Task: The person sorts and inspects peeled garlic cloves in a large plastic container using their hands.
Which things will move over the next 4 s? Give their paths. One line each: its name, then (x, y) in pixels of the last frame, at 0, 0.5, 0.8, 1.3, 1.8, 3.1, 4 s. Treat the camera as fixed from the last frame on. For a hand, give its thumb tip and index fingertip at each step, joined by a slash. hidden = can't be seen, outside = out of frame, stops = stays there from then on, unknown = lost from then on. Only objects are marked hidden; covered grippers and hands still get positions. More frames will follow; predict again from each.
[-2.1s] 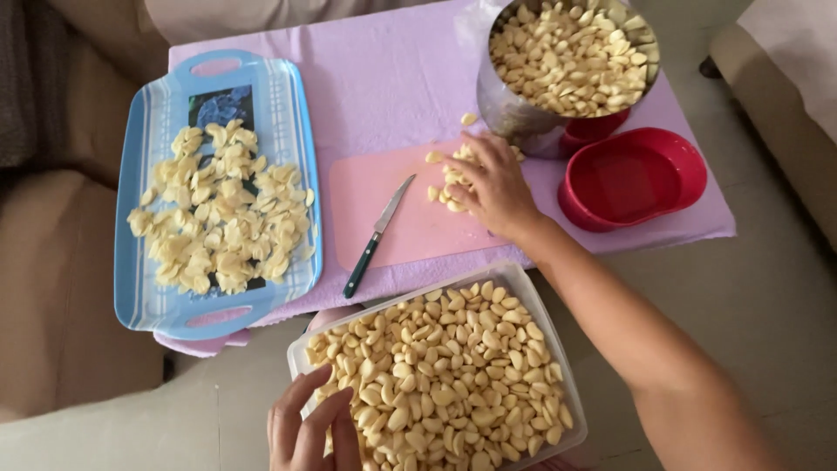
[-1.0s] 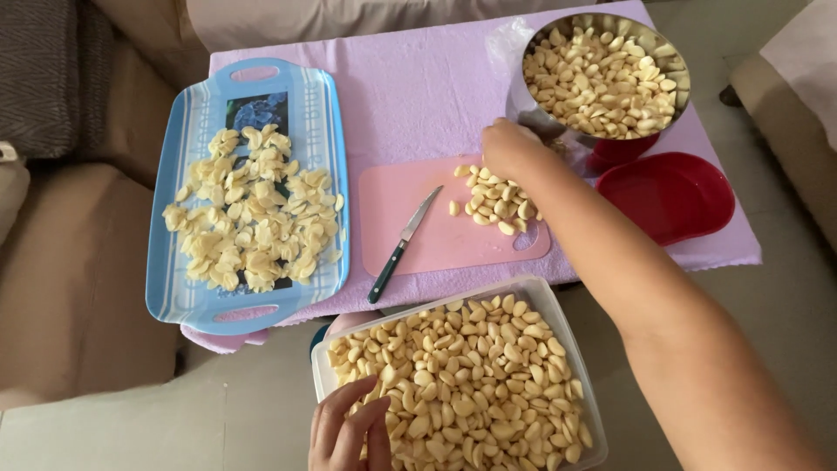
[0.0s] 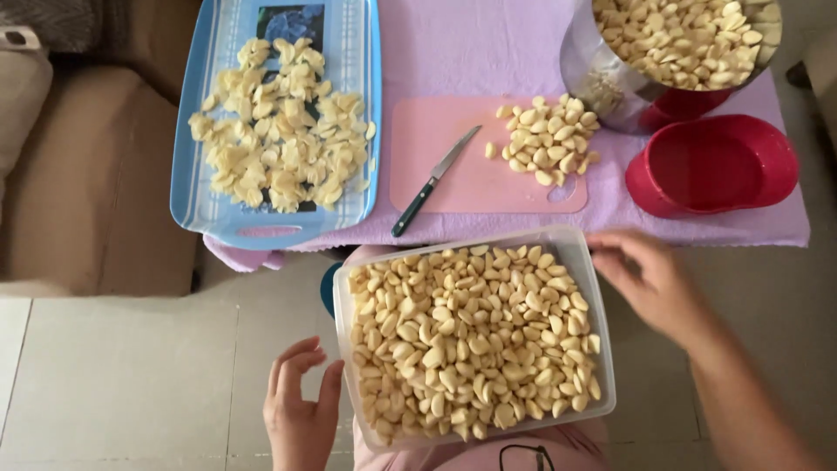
left hand: (335, 365)/(321, 360) (361, 379)/(333, 346) (447, 401)/(430, 358) (471, 315)/(479, 283) (435, 357)/(436, 333) (431, 327)/(434, 316) (471, 343)/(443, 293)
right hand: (597, 264)/(585, 243) (581, 313)/(586, 279) (473, 412)/(463, 356) (481, 359)/(485, 321) (517, 353)/(520, 330) (538, 299)/(541, 280) (513, 300)/(503, 274)

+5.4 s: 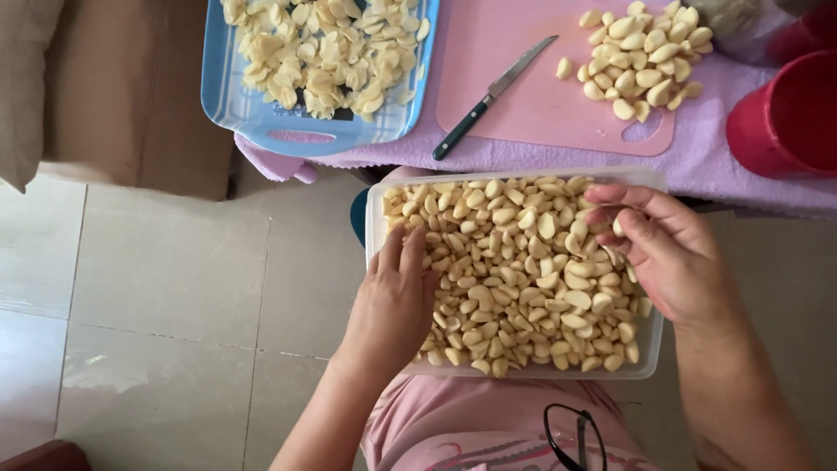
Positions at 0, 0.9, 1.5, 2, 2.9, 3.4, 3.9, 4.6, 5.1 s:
handful of peeled garlic cloves: (620, 226) (623, 231) (612, 237) (583, 258) (602, 262) (652, 253) (631, 251) (625, 253) (614, 259)
left hand: (432, 273)/(421, 230) (506, 267)/(495, 230) (421, 275)/(425, 271) (450, 269)/(451, 263) (457, 219)/(425, 198) (475, 227)/(453, 214) (574, 292)/(549, 231) (426, 266)/(427, 260) (407, 266)/(426, 250)
right hand: (624, 219)/(598, 195) (643, 222)/(604, 201) (627, 231)/(593, 211) (584, 251)/(553, 225) (615, 261)/(582, 242) (671, 249)/(643, 229) (645, 248)/(623, 232) (638, 251)/(614, 233) (626, 260)/(596, 242)

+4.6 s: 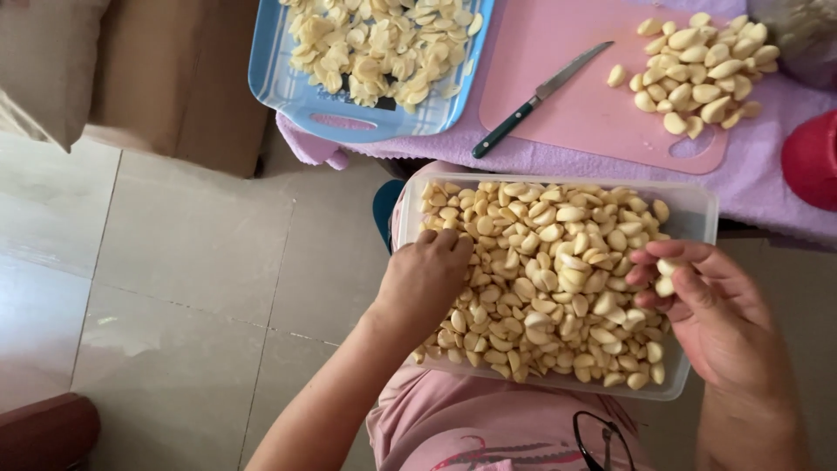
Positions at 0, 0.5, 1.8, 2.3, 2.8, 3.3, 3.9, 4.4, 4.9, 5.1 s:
handful of peeled garlic cloves: (666, 276) (655, 281) (674, 280) (673, 283) (629, 281) (653, 279) (659, 278) (660, 278) (651, 281) (647, 274)
left hand: (455, 266)/(457, 261) (437, 264)/(458, 251) (428, 256)/(465, 212) (438, 228)/(453, 196) (424, 238)/(452, 229) (449, 238)/(459, 223) (449, 236)/(455, 233) (485, 245)/(480, 242) (502, 216)/(494, 211) (518, 216)/(538, 172)
right hand: (680, 275)/(656, 254) (667, 284)/(638, 261) (695, 272)/(676, 253) (693, 274)/(676, 255) (646, 270)/(633, 254) (676, 266)/(663, 246) (681, 263)/(670, 244) (679, 266)/(669, 245) (677, 267)/(650, 242) (674, 257)/(642, 233)

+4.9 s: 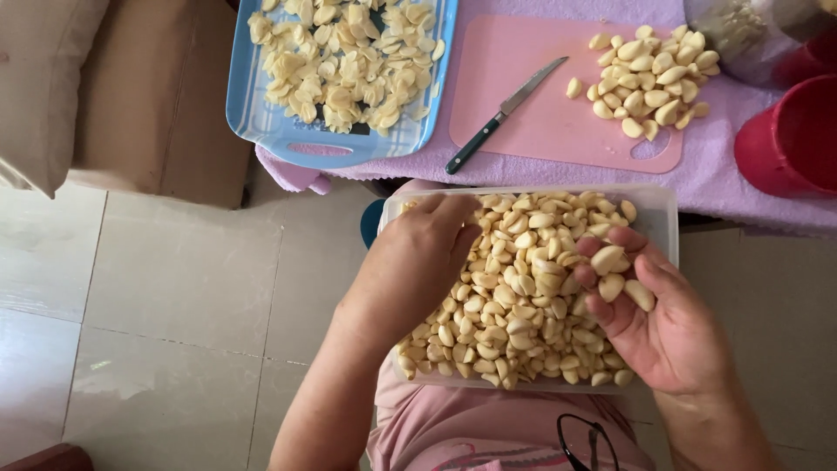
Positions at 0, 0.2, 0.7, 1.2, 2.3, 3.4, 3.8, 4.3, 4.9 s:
clear plastic container of peeled garlic: (526, 288) (526, 288) (526, 288) (526, 288) (526, 288) (527, 285) (541, 259) (529, 252) (525, 267)
handful of peeled garlic cloves: (619, 277) (612, 272) (639, 218) (627, 92) hidden hidden hidden hidden hidden
left hand: (472, 228)/(465, 224) (486, 226)/(500, 184) (540, 238)/(565, 223) (420, 285)/(436, 280) (374, 293)/(380, 277) (362, 290)/(369, 270) (397, 286)/(390, 265) (391, 288)/(386, 271) (400, 280)/(381, 248)
right hand: (641, 262)/(614, 240) (635, 254)/(603, 233) (649, 182)/(636, 164) (603, 87)/(599, 69) (686, 92)/(692, 81) (677, 276)/(671, 228) (685, 277)/(709, 219) (678, 280)/(701, 223) (629, 282)/(652, 243)

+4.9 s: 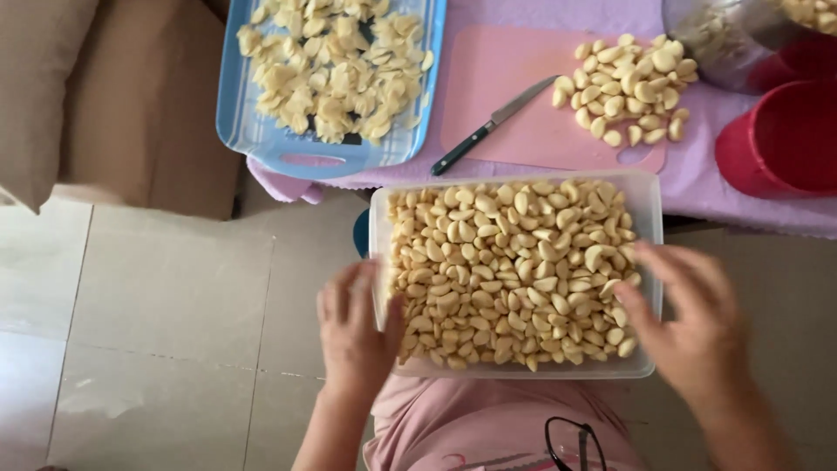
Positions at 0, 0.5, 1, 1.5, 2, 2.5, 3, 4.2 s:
handful of peeled garlic cloves: hidden hidden (562, 257) (563, 264) (577, 263) (632, 253) (575, 285) (604, 296)
single peeled garlic clove: hidden hidden (407, 279) (446, 297) hidden hidden hidden hidden
left hand: (395, 293)/(375, 262) (450, 298)/(452, 288) (410, 284)/(417, 256) (456, 321)/(448, 283) (456, 309)/(458, 290) (432, 278)/(442, 264) (441, 266)/(451, 253) (499, 313)/(504, 299)
right hand: (618, 290)/(639, 253) (551, 294)/(533, 266) (563, 268)/(553, 236) (563, 283)/(562, 256) (592, 275)/(575, 247) (636, 262)/(623, 248) (557, 297)/(556, 280) (576, 313)/(587, 275)

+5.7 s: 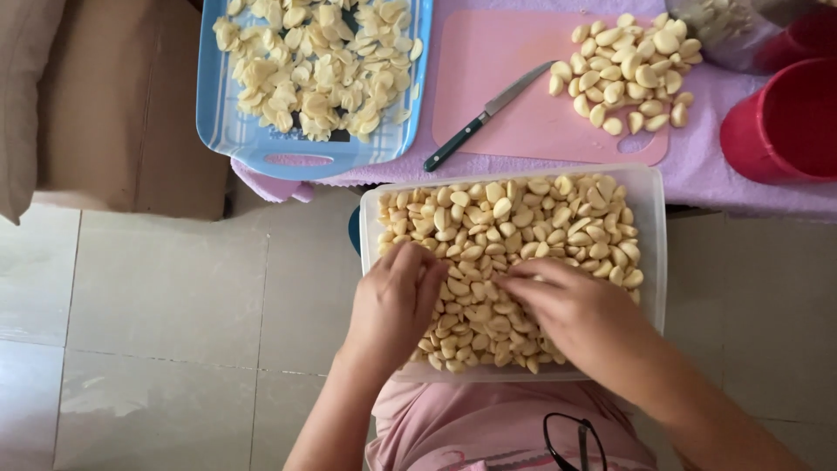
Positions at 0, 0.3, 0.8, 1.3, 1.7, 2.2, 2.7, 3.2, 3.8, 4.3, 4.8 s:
clear plastic container of peeled garlic: (513, 272) (513, 272) (513, 272) (513, 272) (513, 272) (513, 272) (513, 272) (513, 272) (513, 272) (506, 286) (511, 291)
handful of peeled garlic cloves: hidden hidden hidden (561, 276) (633, 264) (559, 290) (571, 286) (623, 55) hidden hidden hidden
left hand: (440, 265)/(428, 277) (446, 242)/(465, 221) (465, 270)/(468, 267) (448, 264)/(445, 262) (455, 257)/(439, 249) (547, 280)/(560, 258) (544, 286)/(566, 264) (438, 307)/(450, 299) (350, 301)/(331, 265) (386, 307)/(375, 301) (375, 298)/(372, 291)
right hand: (536, 305)/(505, 281) (618, 275)/(601, 249) (549, 244)/(539, 214) (540, 287)/(549, 276) (654, 240)/(633, 256) (584, 266)/(534, 256) (586, 267)/(564, 253) (608, 50)/(608, 37) (726, 58)/(718, 35) (638, 300)/(637, 266) (646, 283)/(649, 249)

